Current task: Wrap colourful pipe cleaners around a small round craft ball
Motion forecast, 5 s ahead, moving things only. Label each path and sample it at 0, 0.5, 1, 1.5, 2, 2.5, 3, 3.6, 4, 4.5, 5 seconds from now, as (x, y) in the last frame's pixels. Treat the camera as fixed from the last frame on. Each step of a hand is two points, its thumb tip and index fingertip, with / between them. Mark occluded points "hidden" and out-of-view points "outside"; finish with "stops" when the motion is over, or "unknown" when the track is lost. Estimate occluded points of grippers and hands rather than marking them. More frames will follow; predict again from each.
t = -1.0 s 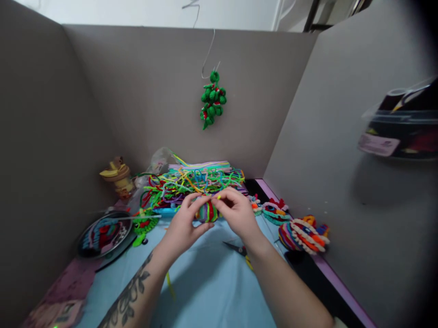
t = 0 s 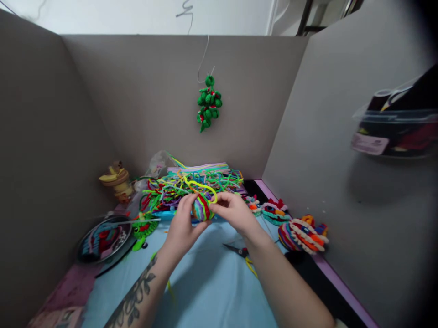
multicoloured pipe-cleaner ball: (201, 208) (203, 211) (200, 210) (203, 211) (204, 219) (204, 212) (206, 215) (208, 223) stops
left hand: (207, 220)/(200, 196) (200, 217)/(200, 197) (199, 218)/(200, 204) (196, 213)/(203, 204) (201, 222)/(207, 221) (188, 210)/(192, 207) (199, 216)/(194, 225) (202, 221)/(203, 226) (199, 215)/(198, 222) (199, 216)/(198, 217) (199, 216)/(199, 214)
right hand: (207, 207)/(209, 206) (210, 219)/(211, 213) (206, 211)/(213, 211) (212, 211)/(211, 215) (213, 217)/(214, 222) (213, 213)/(213, 217) (215, 211)/(214, 216) (214, 212)/(216, 217) (208, 219)/(202, 212) (209, 214)/(205, 214) (210, 212)/(211, 218)

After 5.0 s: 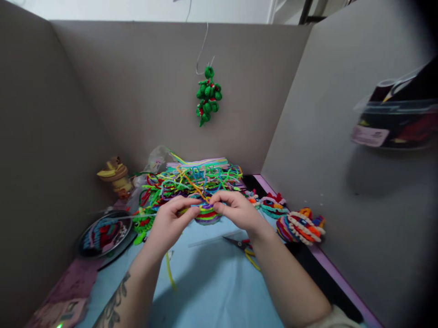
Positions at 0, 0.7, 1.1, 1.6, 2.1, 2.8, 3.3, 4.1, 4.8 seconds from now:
multicoloured pipe-cleaner ball: (207, 213) (208, 213) (207, 212) (209, 212) (225, 308) (216, 310) (220, 309) (233, 313) (235, 309)
left hand: (199, 209)/(199, 207) (203, 210)/(205, 203) (202, 209)/(203, 205) (205, 211)/(201, 206) (222, 306)/(214, 287) (208, 311)/(200, 292) (214, 308)/(203, 289) (234, 318)/(230, 307) (227, 308)/(226, 290)
right hand: (210, 205)/(212, 211) (211, 197)/(213, 203) (210, 197)/(213, 203) (213, 199)/(213, 205) (232, 295)/(229, 288) outside/(370, 317) (346, 315)/(354, 284) (241, 298)/(237, 301) (241, 300)/(242, 303)

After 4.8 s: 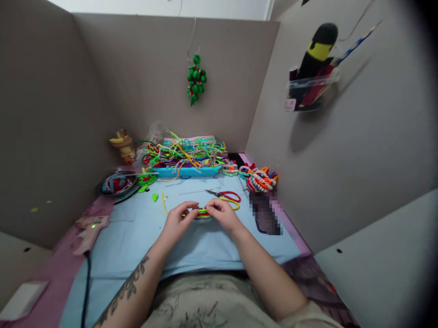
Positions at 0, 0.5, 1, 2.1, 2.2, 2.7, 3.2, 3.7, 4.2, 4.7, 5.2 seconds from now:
multicoloured pipe-cleaner ball: (202, 213) (204, 206) (197, 205) (193, 204) (192, 203) (195, 204) (200, 208) (199, 206) stops
left hand: (197, 211)/(199, 207) (197, 213)/(197, 212) (205, 207)/(194, 190) (198, 205)/(189, 192) (198, 206)/(189, 192) (202, 208)/(192, 193) (206, 214)/(201, 197) (207, 213)/(199, 197) (205, 212)/(196, 196) stops
right hand: (205, 208)/(207, 212) (212, 200)/(211, 203) (205, 210)/(206, 211) (268, 214)/(264, 206) (266, 213)/(261, 204) (237, 209)/(232, 204) (207, 208)/(207, 212) (274, 222)/(270, 214) (269, 221)/(263, 211) (277, 225)/(271, 217) (280, 225)/(274, 219)

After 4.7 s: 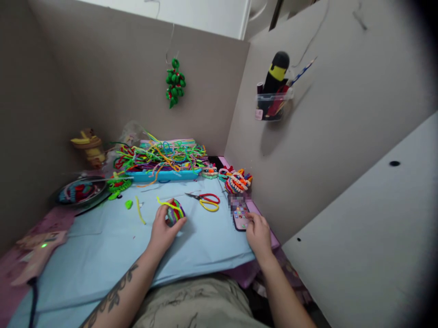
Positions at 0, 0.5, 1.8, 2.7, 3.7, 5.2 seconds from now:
left hand: (183, 217)/(175, 201) (183, 217)/(174, 201) (184, 217)/(175, 202) (182, 216)/(173, 200) (183, 217)/(173, 201) (171, 218)/(184, 207)
right hand: (252, 223)/(247, 216) (255, 223)/(250, 218) (249, 209)/(244, 199) (201, 211)/(198, 204) (231, 211)/(245, 200) (183, 199)/(177, 201)

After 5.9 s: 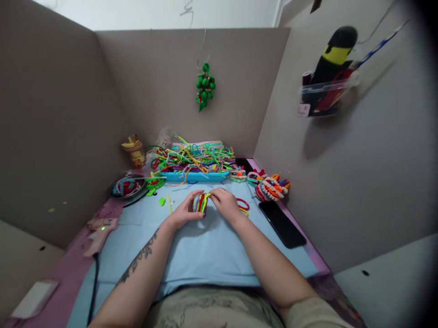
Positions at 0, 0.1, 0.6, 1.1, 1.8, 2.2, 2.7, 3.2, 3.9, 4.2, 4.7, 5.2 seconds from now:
left hand: (204, 214)/(203, 192) (203, 211)/(204, 194) (206, 211)/(204, 195) (207, 213)/(204, 195) (208, 214)/(205, 195) (198, 200)/(198, 188) (197, 201)/(197, 188) (201, 203)/(197, 187) (206, 211)/(202, 192) (207, 213)/(202, 193) (209, 213)/(205, 195) (203, 206)/(199, 193)

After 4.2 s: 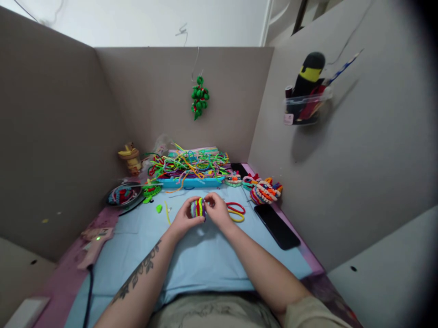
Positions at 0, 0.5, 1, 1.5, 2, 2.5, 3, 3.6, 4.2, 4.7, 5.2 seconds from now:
left hand: (204, 219)/(199, 199) (206, 218)/(202, 200) (200, 211)/(196, 198) (198, 210)/(194, 195) (204, 217)/(201, 200) (204, 216)/(201, 197) (206, 219)/(204, 199) (197, 205)/(198, 198) stops
right hand: (204, 203)/(204, 201) (206, 205)/(202, 202) (203, 205)/(202, 204) (205, 208)/(204, 211) (203, 208)/(202, 211) (202, 204)/(201, 203) (203, 205)/(205, 209) (203, 206)/(201, 206) (204, 207)/(200, 209) stops

